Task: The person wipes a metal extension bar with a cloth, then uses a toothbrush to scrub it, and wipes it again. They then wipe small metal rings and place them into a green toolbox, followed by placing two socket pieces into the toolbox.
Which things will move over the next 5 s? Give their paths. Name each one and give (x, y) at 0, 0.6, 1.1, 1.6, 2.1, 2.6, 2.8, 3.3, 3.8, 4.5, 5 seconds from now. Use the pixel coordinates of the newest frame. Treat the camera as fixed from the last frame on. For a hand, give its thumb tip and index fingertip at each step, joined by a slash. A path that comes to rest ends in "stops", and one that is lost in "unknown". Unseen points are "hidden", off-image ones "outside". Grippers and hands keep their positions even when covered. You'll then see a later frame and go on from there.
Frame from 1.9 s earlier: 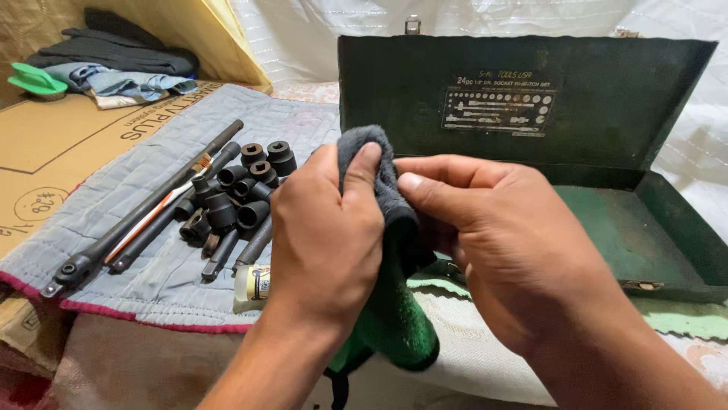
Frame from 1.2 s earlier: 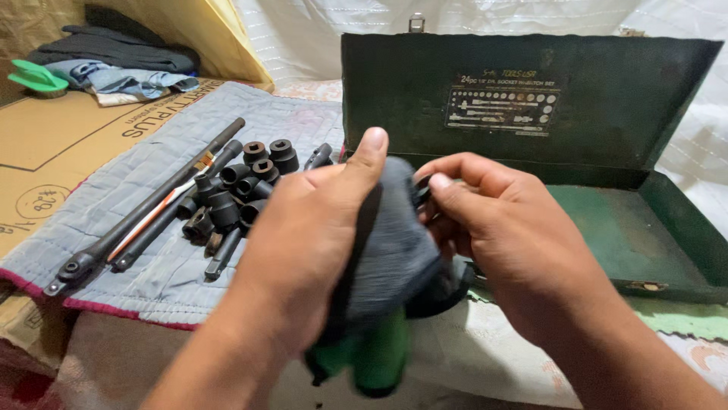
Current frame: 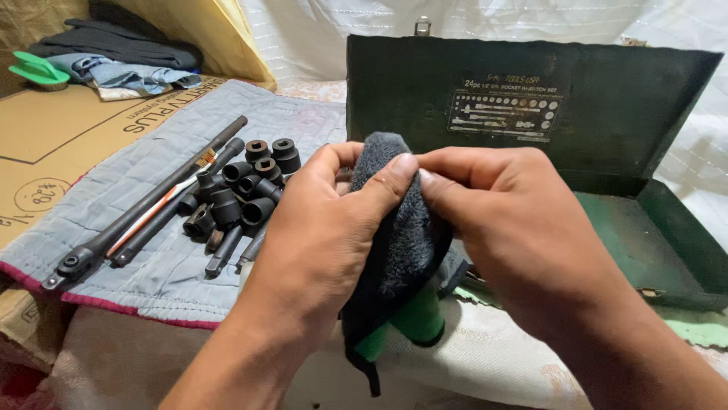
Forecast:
gray and green microfiber cloth: (398, 251) (395, 248) (402, 252) (381, 252) (391, 246) (394, 251) (399, 239) (407, 240) (406, 247) (384, 246) (397, 235)
dark metal washer ring: hidden hidden hidden hidden hidden hidden (417, 136) hidden hidden (428, 150) (429, 149)
left hand: (404, 154)/(403, 162) (382, 137)/(392, 177) (390, 157)/(402, 173) (363, 126)/(369, 183) (381, 129)/(396, 169) (386, 125)/(396, 186) (325, 113)/(383, 138) (422, 141)/(434, 139) (397, 128)/(388, 195) (362, 138)/(381, 180) (384, 155)/(414, 133)
right hand: (415, 176)/(391, 176) (400, 175)/(378, 173) (424, 175)/(413, 186) (400, 208)/(401, 229) (413, 163)/(398, 176) (412, 165)/(400, 191) (443, 138)/(436, 160) (429, 153)/(416, 179) (415, 168)/(413, 196) (450, 148)/(440, 162) (442, 153)/(435, 167)

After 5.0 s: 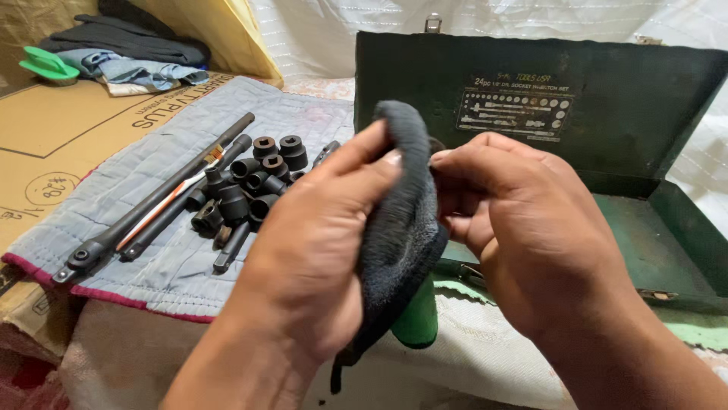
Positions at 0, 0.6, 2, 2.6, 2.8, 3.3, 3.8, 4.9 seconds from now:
gray and green microfiber cloth: (403, 233) (402, 248) (437, 222) (421, 248) (420, 248) (441, 243) (416, 259) (413, 265)
dark metal washer ring: (436, 147) hidden (443, 110) hidden hidden hidden hidden hidden
left hand: (390, 153)/(420, 131) (398, 146)/(407, 182) (395, 128)/(441, 143) (399, 142)/(426, 193) (389, 149)/(420, 201) (412, 155)/(435, 187) (402, 161)/(415, 213) (393, 172)/(414, 219)
right hand: (448, 151)/(441, 165) (414, 167)/(415, 204) (449, 170)/(442, 149) (437, 162)/(443, 204) (431, 151)/(441, 198) (445, 133)/(440, 165) (430, 154)/(423, 190) (424, 171)/(411, 192)

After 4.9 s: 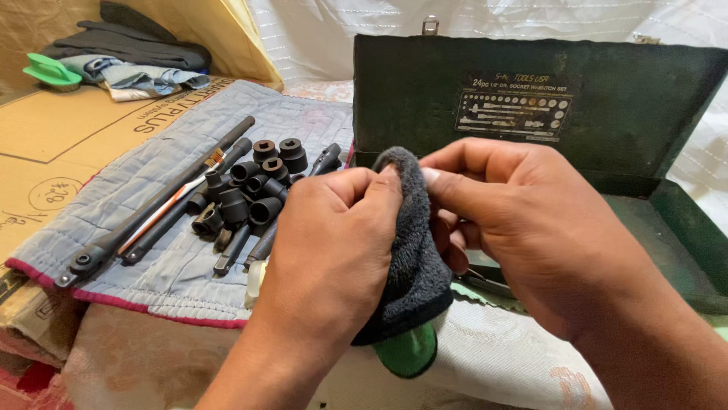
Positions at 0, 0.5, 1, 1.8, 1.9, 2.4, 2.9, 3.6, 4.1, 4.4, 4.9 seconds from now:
gray and green microfiber cloth: (414, 264) (408, 265) (401, 286) (432, 297) (425, 299) (411, 309) (400, 314) (421, 389) (440, 406) outside outside
dark metal washer ring: hidden (421, 178) hidden hidden hidden hidden (439, 194) (433, 243) (429, 271) (420, 278) (398, 306)
left hand: (394, 172)/(415, 219) (383, 173)/(420, 201) (391, 196)/(397, 246) (421, 218)/(425, 234) (411, 224)/(415, 249) (376, 199)/(415, 242) (342, 191)/(402, 211) (376, 271)/(426, 293) (385, 321)/(416, 333) (415, 346)/(432, 362) (390, 313)/(397, 324)
right hand: (424, 171)/(412, 192) (445, 172)/(426, 186) (415, 219)/(416, 250) (436, 202)/(424, 224) (434, 213)/(421, 237) (439, 216)/(422, 243) (462, 216)/(432, 233) (476, 223)/(456, 249) (438, 281)/(429, 283) (434, 295)/(420, 297) (397, 347)/(407, 333)

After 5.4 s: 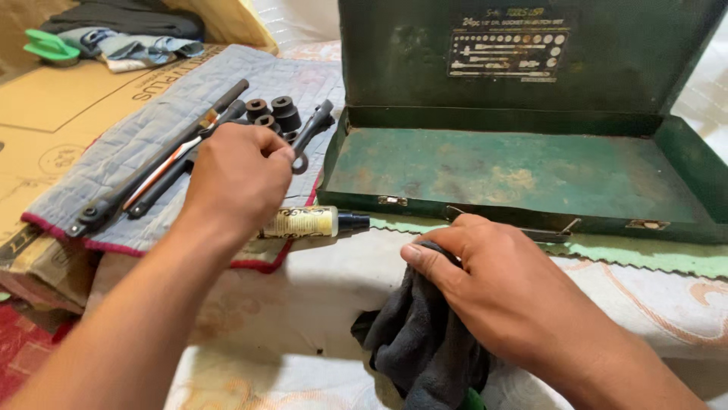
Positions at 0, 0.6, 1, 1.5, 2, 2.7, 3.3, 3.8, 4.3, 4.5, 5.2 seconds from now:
gray and green microfiber cloth: (423, 336) (415, 269) (391, 260) (364, 239) (377, 243) (389, 284) (388, 313) (395, 315) (395, 315) (400, 317) (384, 308)
dark metal washer ring: (298, 163) (301, 174) (302, 181) stops
dark metal washer ring: hidden hidden hidden hidden (370, 92) (372, 131) (376, 189) (384, 197) (392, 204) (395, 207) hidden
left hand: (284, 152)/(289, 161) (400, 180)/(422, 187) (380, 187)/(386, 214) (312, 178)/(333, 192) (318, 207)/(330, 170) (376, 199)/(378, 188) (338, 185)/(385, 205) (380, 215)/(399, 228) (384, 207)/(375, 253) (354, 210)/(385, 226) (352, 197)/(377, 210)
right hand: (404, 248)/(420, 258) (405, 173)/(408, 194) (373, 116)/(374, 119) (363, 116)/(363, 110) (370, 86)/(370, 98) (388, 179)/(374, 217) (400, 188)/(387, 209) (396, 214)/(397, 243) (406, 206)/(400, 225) (407, 199)/(397, 215) (381, 225)/(379, 225)

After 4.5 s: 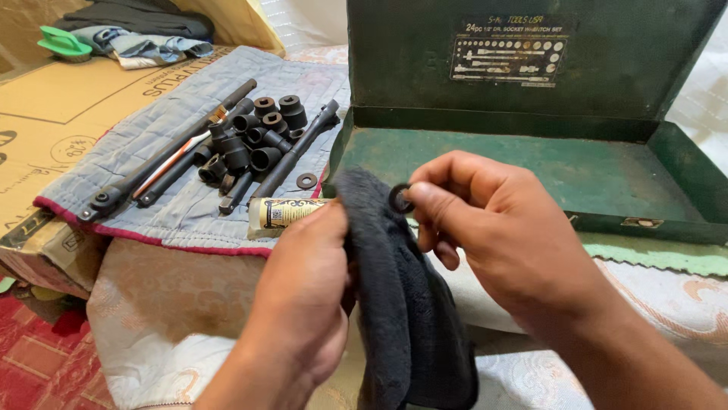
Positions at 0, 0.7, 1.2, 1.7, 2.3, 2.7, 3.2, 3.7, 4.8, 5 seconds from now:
gray and green microfiber cloth: (404, 302) (389, 293) (401, 294) (406, 283) (396, 293) (397, 300) (425, 301) (409, 296) (390, 289) (392, 292)
dark metal washer ring: (402, 198) hidden hidden (409, 169) hidden hidden hidden hidden hidden hidden
left hand: (362, 199)/(392, 216) (361, 186)/(384, 200) (372, 190)/(376, 219) (349, 179)/(380, 189) (382, 193)/(405, 234) (395, 196)/(403, 235) (407, 198)/(415, 235) (405, 182)/(425, 222) (399, 180)/(411, 228) (405, 175)/(386, 238)
right hand: (413, 190)/(403, 206) (388, 213)/(386, 214) (406, 205)/(399, 214) (435, 169)/(435, 188) (407, 203)/(401, 218) (411, 208)/(424, 223) (435, 187)/(427, 207) (425, 183)/(411, 208) (414, 188)/(411, 193) (414, 190)/(418, 200)

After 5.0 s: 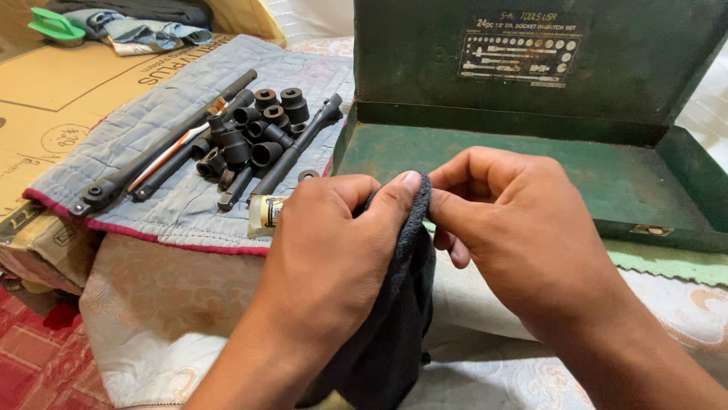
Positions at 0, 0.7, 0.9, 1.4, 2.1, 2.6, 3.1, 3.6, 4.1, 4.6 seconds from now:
gray and green microfiber cloth: (398, 298) (388, 303) (393, 305) (399, 302) (404, 300) (426, 286) (440, 272) (429, 275) (431, 230) (423, 267)
dark metal washer ring: hidden hidden hidden hidden hidden (428, 174) (447, 162) (466, 149) (486, 136) hidden
left hand: (414, 177)/(392, 242) (395, 195)/(403, 245) (398, 199)/(408, 250) (399, 197)/(404, 229) (400, 195)/(404, 225) (374, 164)/(416, 188) (432, 187)/(431, 193) (432, 179)/(448, 203) (324, 99)/(412, 129) (435, 169)/(456, 179)
right hand: (422, 193)/(426, 203) (403, 205)/(405, 221) (404, 201)/(407, 212) (409, 224)/(408, 232) (421, 210)/(419, 227) (453, 173)/(447, 193) (460, 161)/(434, 200) (447, 174)/(447, 218) (507, 129)/(484, 137) (457, 172)/(458, 207)

